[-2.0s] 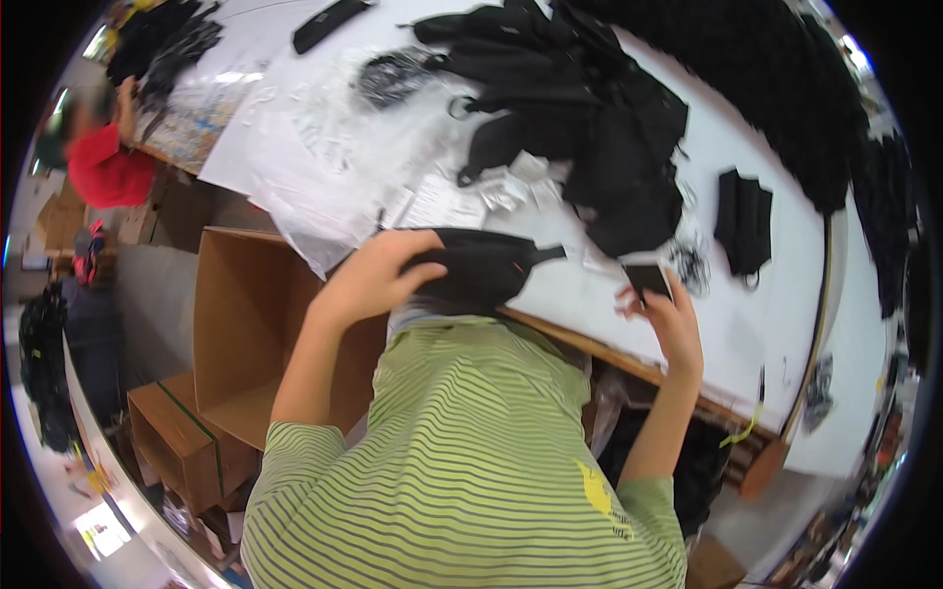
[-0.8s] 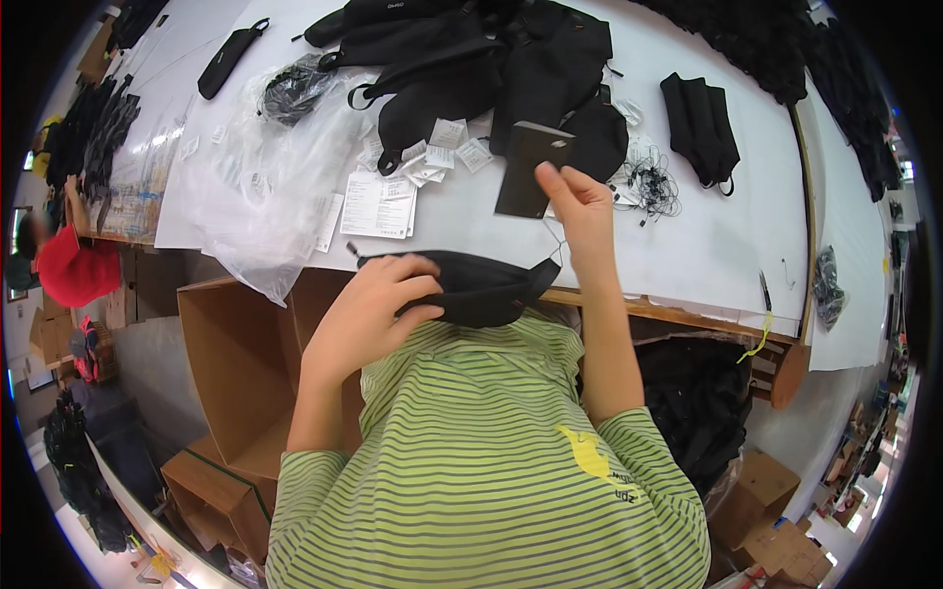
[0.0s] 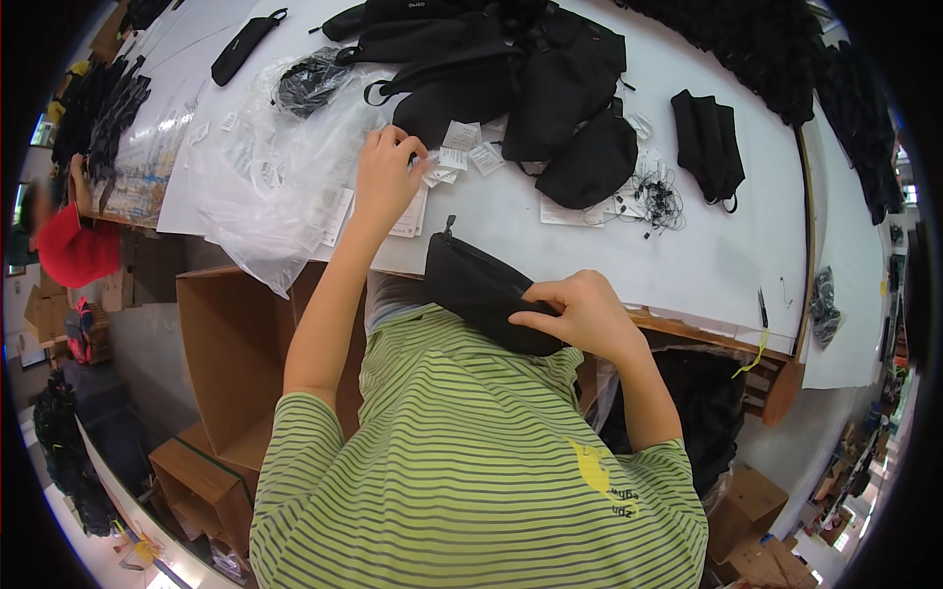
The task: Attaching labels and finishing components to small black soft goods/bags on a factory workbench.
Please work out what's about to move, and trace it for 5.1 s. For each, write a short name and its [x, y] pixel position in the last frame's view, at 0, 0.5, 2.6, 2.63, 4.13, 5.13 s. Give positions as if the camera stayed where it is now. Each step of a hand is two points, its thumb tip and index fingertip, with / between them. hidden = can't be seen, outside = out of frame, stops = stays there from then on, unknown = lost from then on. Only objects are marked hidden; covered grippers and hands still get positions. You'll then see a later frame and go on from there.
black zippered pouch: [489, 294] [490, 237] [435, 205] [435, 205] [495, 235] [765, 148]
small white desiccant packet: [421, 156] [478, 189] hidden hidden hidden hidden
left hand: [424, 160]/[418, 155] [469, 187]/[469, 178] [416, 169]/[435, 168] [414, 169]/[432, 168] [452, 221]/[446, 212] [384, 221]/[358, 185]
right hand: [517, 322]/[534, 305] [519, 266]/[529, 252] [485, 289]/[487, 280] [485, 289]/[487, 278] [551, 249]/[554, 235] [773, 192]/[778, 192]

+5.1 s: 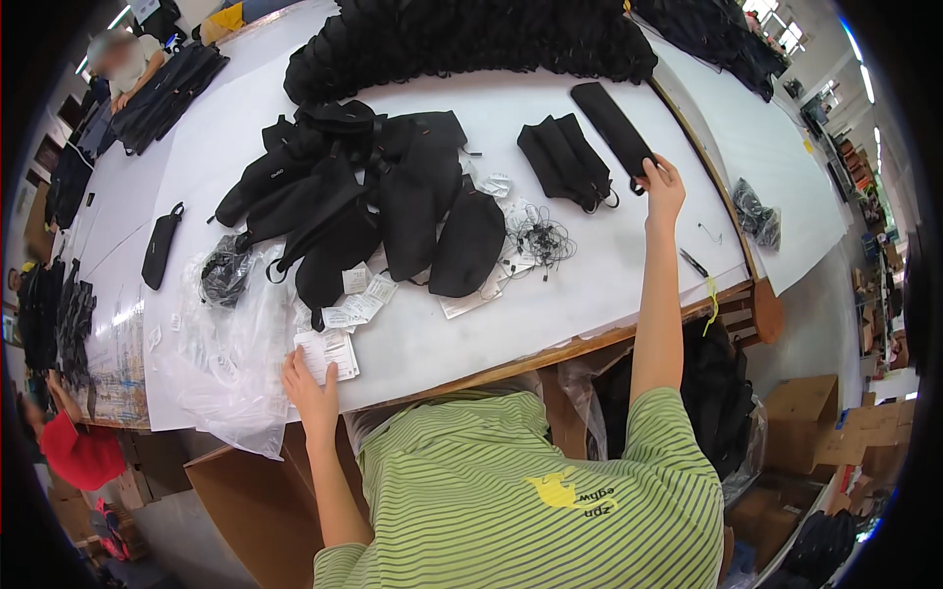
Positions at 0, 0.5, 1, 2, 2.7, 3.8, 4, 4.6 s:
black zippered pouch: [613, 130] [600, 149] stops
black and white hang tag: [326, 355] [326, 355] [319, 351] [359, 360] [385, 362] [411, 369] [418, 403] [432, 392]
thin black tag string: hidden hidden [521, 261] [545, 297] [494, 313] [437, 352] [433, 376] [427, 362]
left hand: [331, 368]/[297, 346] [321, 362]/[286, 336] [317, 365]/[301, 349] [395, 366]/[363, 337] [409, 365]/[399, 344] [418, 374]/[421, 358] [409, 374]/[419, 374] [422, 371]/[418, 366]
right hand: [641, 162]/[647, 157] [599, 194]/[607, 192] [514, 273]/[523, 266] [577, 303]/[582, 296] [488, 311]/[493, 312] [439, 357]/[442, 349] [440, 376]/[443, 367] [431, 361]/[434, 367]

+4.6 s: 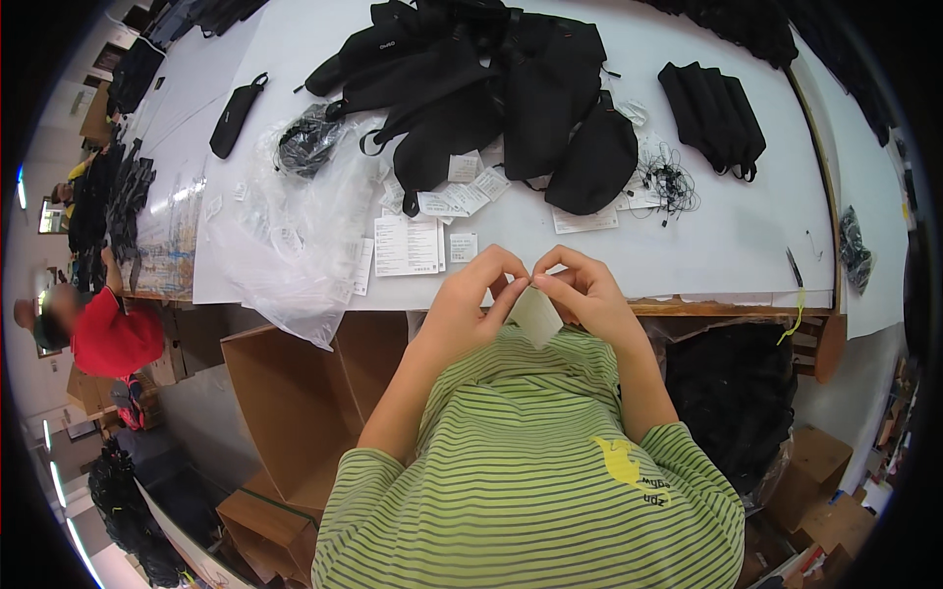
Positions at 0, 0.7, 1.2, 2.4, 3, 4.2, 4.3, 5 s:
black zippered pouch: [438, 100] [438, 95] [454, 174] [451, 187] [451, 187] [474, 176] [473, 181] [505, 286]
black and white hang tag: [535, 315] [522, 303] [522, 256] [528, 263] [530, 254] [587, 236] [588, 214] [585, 272]
thin black tag string: [530, 278] [539, 289] [515, 238] [522, 273] [533, 278] [601, 255] [605, 263] hidden
left hand: [523, 287]/[520, 280] [386, 151]/[377, 154] [486, 250]/[494, 232] [517, 282]/[511, 276] [523, 286]/[518, 278] [444, 160]/[449, 143] [431, 172]/[432, 160] [472, 294]/[494, 278]
right hand: [537, 279]/[536, 286] [538, 297]/[537, 296] [515, 257]/[518, 252] [544, 258]/[548, 264] [536, 265]/[543, 276] [610, 239]/[607, 259] [610, 248]/[607, 255] [547, 294]/[550, 283]

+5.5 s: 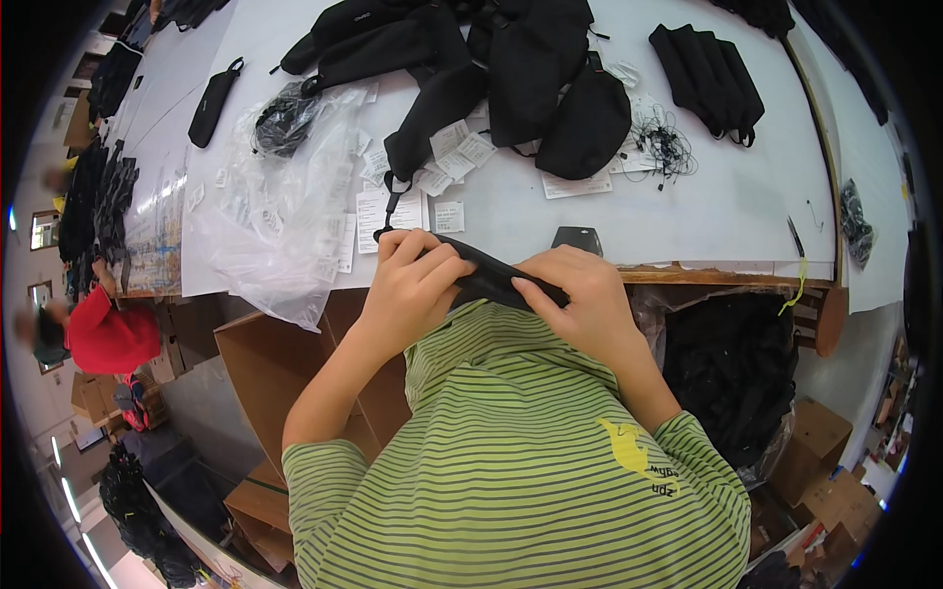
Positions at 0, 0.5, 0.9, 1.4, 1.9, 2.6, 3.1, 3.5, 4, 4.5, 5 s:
black zippered pouch: [486, 274] [484, 316] [458, 286] [458, 293] [496, 300] [515, 299] [510, 304] [508, 300] [494, 293] [502, 224] [447, 204]
black and white hang tag: [576, 241] [573, 248] [621, 255] [638, 244] [624, 176] [513, 235] hidden hidden hidden hidden hidden
thin black tag string: hidden hidden [571, 247] [563, 252] [599, 247] hidden hidden hidden hidden hidden hidden
small white desiccant packet: hidden hidden hidden hidden hidden hidden [448, 140] [448, 140] [445, 135] [524, 232] hidden
left hand: [454, 280]/[465, 267] [457, 346]/[454, 326] [438, 297]/[435, 281] [436, 300]/[435, 282] [475, 313]/[477, 296] [488, 311]/[481, 289] [496, 320]/[506, 298] [491, 312]/[494, 295] [440, 150]/[422, 138] [461, 214]/[433, 178] [445, 206]/[436, 183]
right hand: [523, 284]/[523, 271] [557, 326]/[545, 276] [586, 280]/[597, 247] [642, 263]/[636, 238] [634, 169]/[612, 181] [511, 229]/[515, 226] [521, 263]/[522, 258] [537, 311]/[540, 293] [541, 316]/[545, 302] [555, 264]/[555, 246] [556, 226]/[548, 217]

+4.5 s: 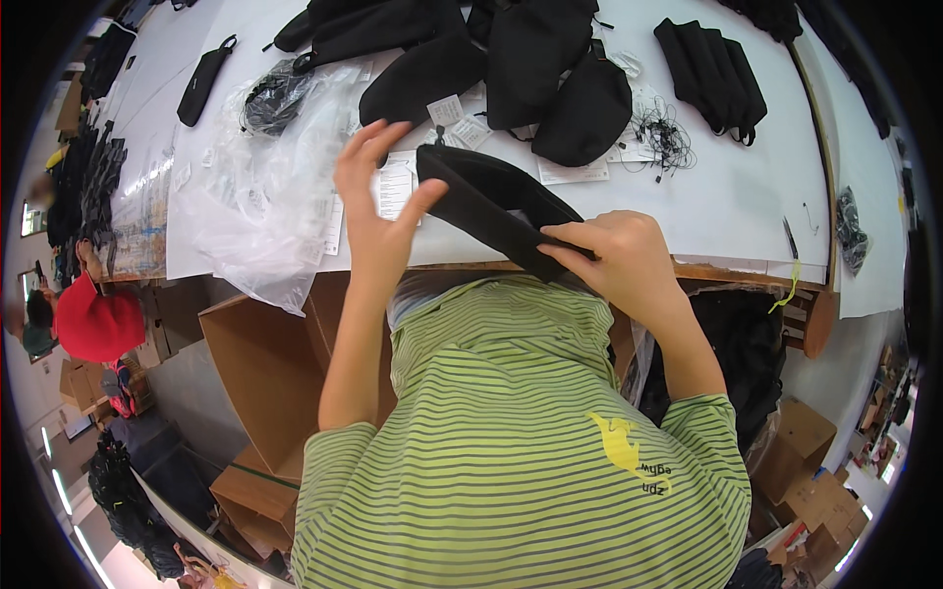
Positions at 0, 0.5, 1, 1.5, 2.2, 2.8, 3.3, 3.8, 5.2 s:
black zippered pouch: [498, 209] [438, 186] [515, 234] [433, 201] [425, 204] [475, 188] [533, 204] [786, 82] [761, 89]
left hand: [453, 197]/[426, 159] [438, 189]/[429, 164] [526, 252]/[518, 220] [420, 181]/[443, 173] [406, 184]/[432, 173] [407, 193]/[423, 166] [451, 210]/[450, 193] [377, 216]/[345, 192] [390, 223]/[346, 203]
right hand: [550, 252]/[551, 234] [553, 214]/[545, 204] [575, 157]/[577, 144] [505, 280]/[509, 274] [492, 294]/[497, 289] [527, 237]/[535, 201] [601, 209]/[600, 191] [799, 122]/[793, 122] [641, 195]/[646, 193]

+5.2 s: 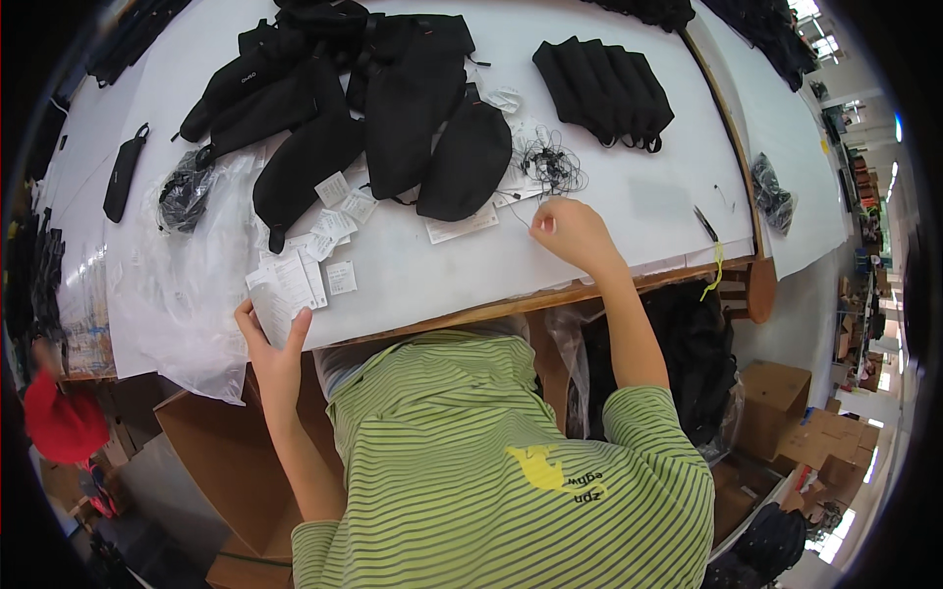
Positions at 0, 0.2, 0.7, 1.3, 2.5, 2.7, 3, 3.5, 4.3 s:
black zippered pouch: [305, 168] [305, 168] [305, 168] [305, 168] [305, 168] [305, 168] [313, 170] [332, 250] [321, 262]
black and white hang tag: [276, 309] [291, 301] [310, 303] [353, 336] [344, 338] [354, 325] [367, 306] stops
thin black tag string: [526, 218] [523, 224] [523, 214] [412, 303] [393, 331] [400, 319] [406, 309] [387, 312] [378, 330]
left hand: [299, 308]/[260, 294] [319, 305]/[279, 286] [339, 303]/[305, 288] [390, 318]/[376, 298] [362, 304]/[356, 301] [286, 252]/[272, 250] [304, 253]/[295, 253] [372, 324]/[371, 305] [359, 330]/[359, 324]
right hand: [540, 228]/[544, 225] [545, 233]/[552, 227] [543, 213]/[550, 212] [417, 304]/[422, 296] [393, 337]/[399, 332] [400, 325]/[405, 323] [407, 316]/[411, 311] [392, 323]/[388, 311] [387, 327]/[387, 320]

